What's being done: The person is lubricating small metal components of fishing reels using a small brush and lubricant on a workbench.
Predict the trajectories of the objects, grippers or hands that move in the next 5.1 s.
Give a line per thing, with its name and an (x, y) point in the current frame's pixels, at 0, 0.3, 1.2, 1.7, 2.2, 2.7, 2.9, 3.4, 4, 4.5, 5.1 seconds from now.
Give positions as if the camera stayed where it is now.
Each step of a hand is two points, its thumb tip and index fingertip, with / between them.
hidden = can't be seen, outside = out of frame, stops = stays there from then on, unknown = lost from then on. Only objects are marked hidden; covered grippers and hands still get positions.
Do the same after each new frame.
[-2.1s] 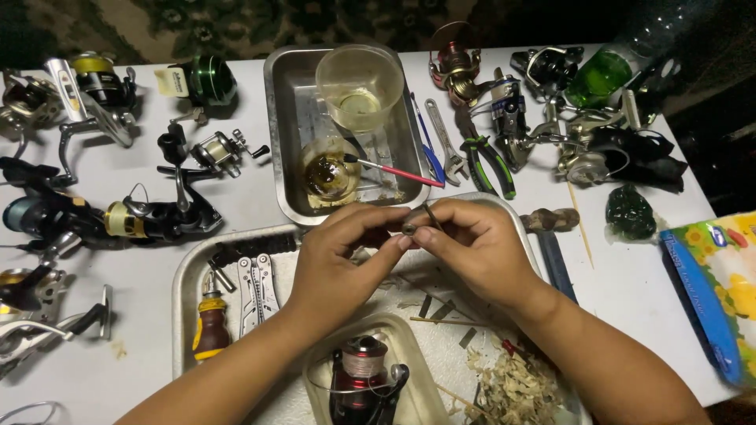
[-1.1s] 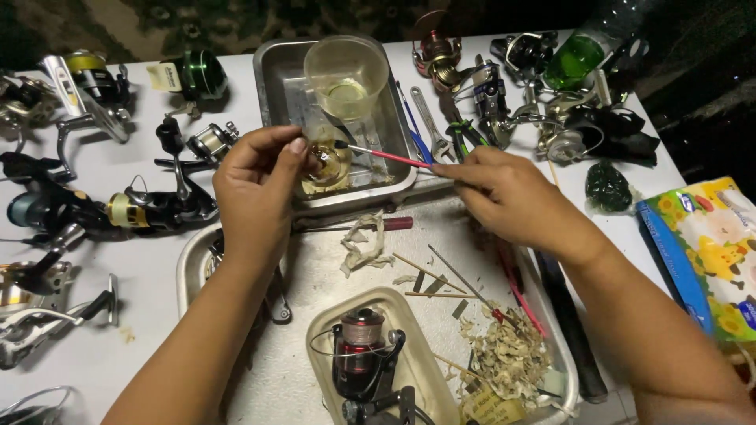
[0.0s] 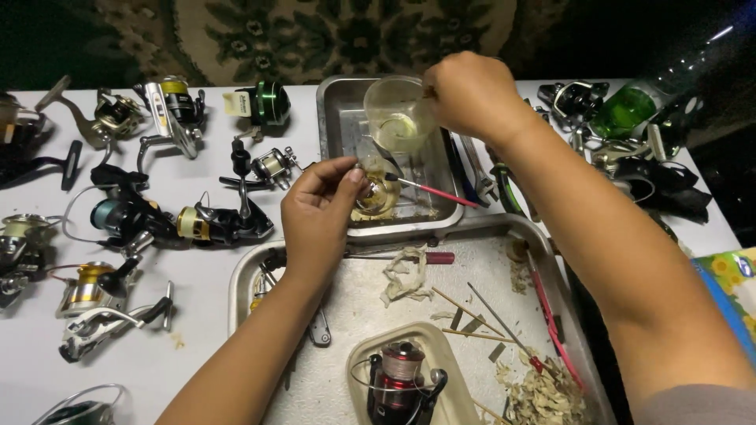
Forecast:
pink-handled small brush: (431, 190) (431, 190) (431, 190) (431, 190) (431, 190) (431, 190) (431, 190) (431, 188) (459, 140) (438, 166) (441, 161)
thin dark strip: (445, 174) (434, 162) (437, 209) (438, 211) (431, 211) (503, 216) (515, 261) hidden hidden hidden hidden
tiny metal reel part: (359, 166) (387, 184) (409, 206) (413, 207) (413, 207) (390, 188) (388, 184) (355, 160) (376, 122) (387, 140) (392, 148)
left hand: (359, 176)/(357, 162) (385, 191)/(372, 161) (409, 213)/(399, 178) (409, 214)/(405, 196) (410, 214)/(410, 198) (388, 195)/(384, 179) (387, 191)/(385, 174) (354, 167)/(351, 150) (378, 128)/(368, 101) (389, 147)/(382, 116) (390, 154)/(387, 139)
right hand: (445, 103)/(437, 104) (471, 170)/(457, 162) (471, 214)/(457, 211) (469, 224)/(456, 216) (458, 225)/(443, 215) (516, 238)/(509, 231) (523, 274)/(515, 266) (455, 186)/(460, 170) (466, 148)/(465, 137) (441, 170)/(442, 167) (447, 167)/(449, 161)

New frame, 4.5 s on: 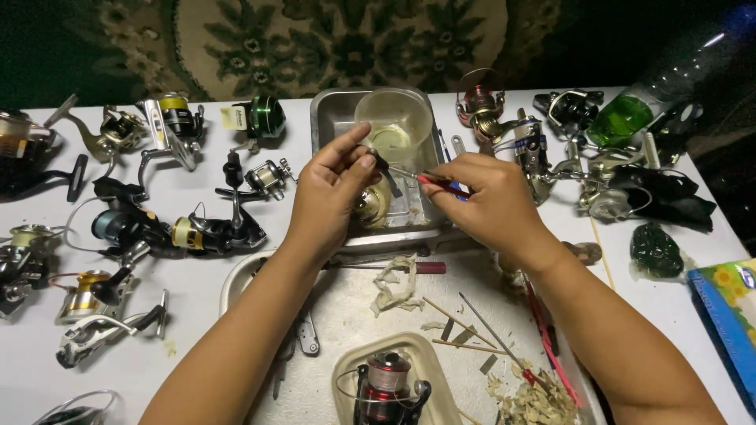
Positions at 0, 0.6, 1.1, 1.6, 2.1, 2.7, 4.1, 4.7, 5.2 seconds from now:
pink-handled small brush: (422, 177) (423, 172) (421, 182) (417, 187) (415, 186) (424, 192) hidden (431, 209) (431, 209)
thin dark strip: hidden hidden hidden hidden hidden hidden (427, 202) (435, 220) (441, 207)
tiny metal reel part: (371, 152) (376, 160) (375, 162) (375, 163) (369, 161) (356, 153) (425, 208) (431, 222) (425, 211)
left hand: (371, 159)/(366, 128) (373, 166)/(372, 151) (374, 169)/(375, 153) (374, 170)/(376, 153) (369, 169)/(370, 152) (355, 161)/(357, 143) (426, 209)/(421, 200) (431, 231)/(428, 218) (427, 219)/(426, 204)
right hand: (424, 181)/(425, 178) (430, 177)/(431, 172) (430, 187)/(424, 185) (427, 192)/(419, 194) (429, 188)/(419, 193) (435, 198)/(434, 193) (440, 209)/(429, 195) (445, 222)/(435, 213) (458, 217)/(448, 206)

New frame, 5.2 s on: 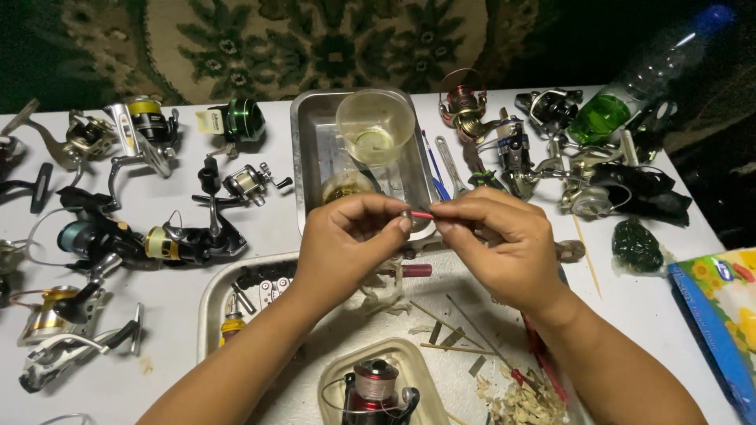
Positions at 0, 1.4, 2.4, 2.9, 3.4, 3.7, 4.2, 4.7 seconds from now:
thin dark strip: (423, 210) (412, 223) stops
tiny metal reel part: (406, 215) (414, 229) (419, 234) (415, 226) (418, 226) (417, 232) (417, 232) (417, 225)
left hand: (409, 223)/(407, 208) (418, 237)/(414, 224) (418, 241)/(417, 226) (415, 235)/(413, 221) (418, 232)/(416, 219) (422, 240)/(417, 227) (419, 242)/(416, 228) (416, 234)/(413, 220)
right hand: (440, 220)/(429, 210) (426, 230)/(413, 226) (429, 228)/(419, 237) (425, 231)/(421, 231) (430, 232)/(426, 228) (426, 233)/(417, 233) (430, 225)/(416, 233) (428, 234)/(418, 230)

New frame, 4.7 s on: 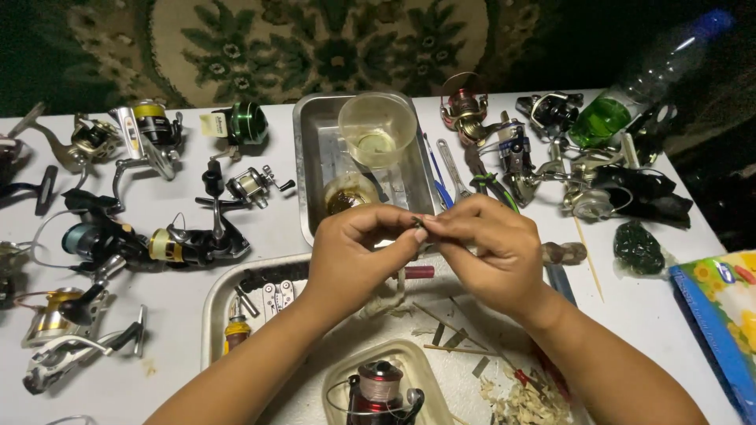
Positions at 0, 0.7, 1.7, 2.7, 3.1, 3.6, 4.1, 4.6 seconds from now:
thin dark strip: (419, 221) (419, 218) (422, 205) (414, 209) (424, 202) (412, 206) (413, 204) (424, 191)
tiny metal reel part: (421, 227) (417, 220) (399, 201) (408, 208) (409, 204) (409, 210) (410, 209) (401, 198)
left hand: (420, 236)/(417, 222) (419, 230)/(416, 216) (395, 206)/(398, 196) (404, 212)/(405, 203) (404, 211)/(406, 198) (408, 212)/(408, 202) (410, 214)/(411, 206) (396, 203)/(401, 191)
right hand: (431, 235)/(422, 231) (426, 235)/(426, 229) (431, 222)/(431, 209) (420, 224)/(418, 213) (432, 215)/(429, 205) (422, 215)/(416, 208) (426, 213)/(417, 208) (440, 206)/(432, 193)

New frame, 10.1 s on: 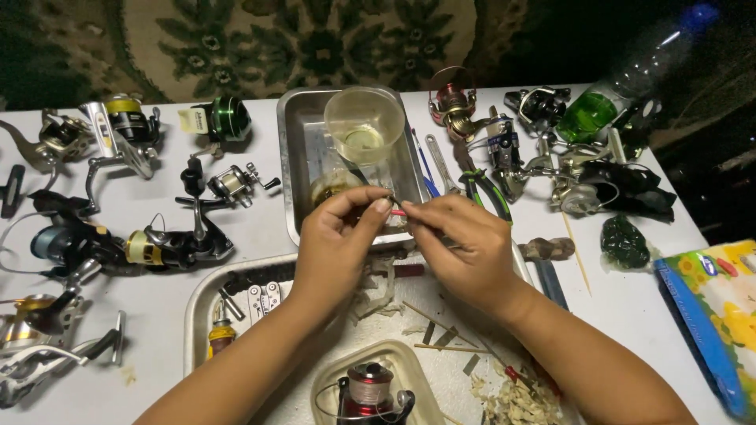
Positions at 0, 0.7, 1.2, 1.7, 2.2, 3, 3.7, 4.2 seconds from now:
thin dark strip: (397, 202) (392, 197) (389, 197) (396, 200) (385, 202) (379, 217) (376, 215) (395, 204)
tiny metal reel part: (390, 199) (391, 203) (391, 204) (393, 204) (386, 208) (373, 216) stops
left hand: (387, 206)/(389, 194) (388, 209)/(389, 196) (391, 211)/(391, 201) (390, 210)/(391, 196) (388, 215)/(389, 201) (369, 222)/(373, 211) (368, 221)/(372, 209) (374, 228)/(378, 215)
right hand: (412, 217)/(400, 212) (407, 212)/(395, 206) (406, 209)/(395, 201) (410, 211)/(398, 204) (405, 215)/(391, 208) (394, 229)/(381, 223) (393, 229)/(381, 223) (407, 216)/(403, 208)

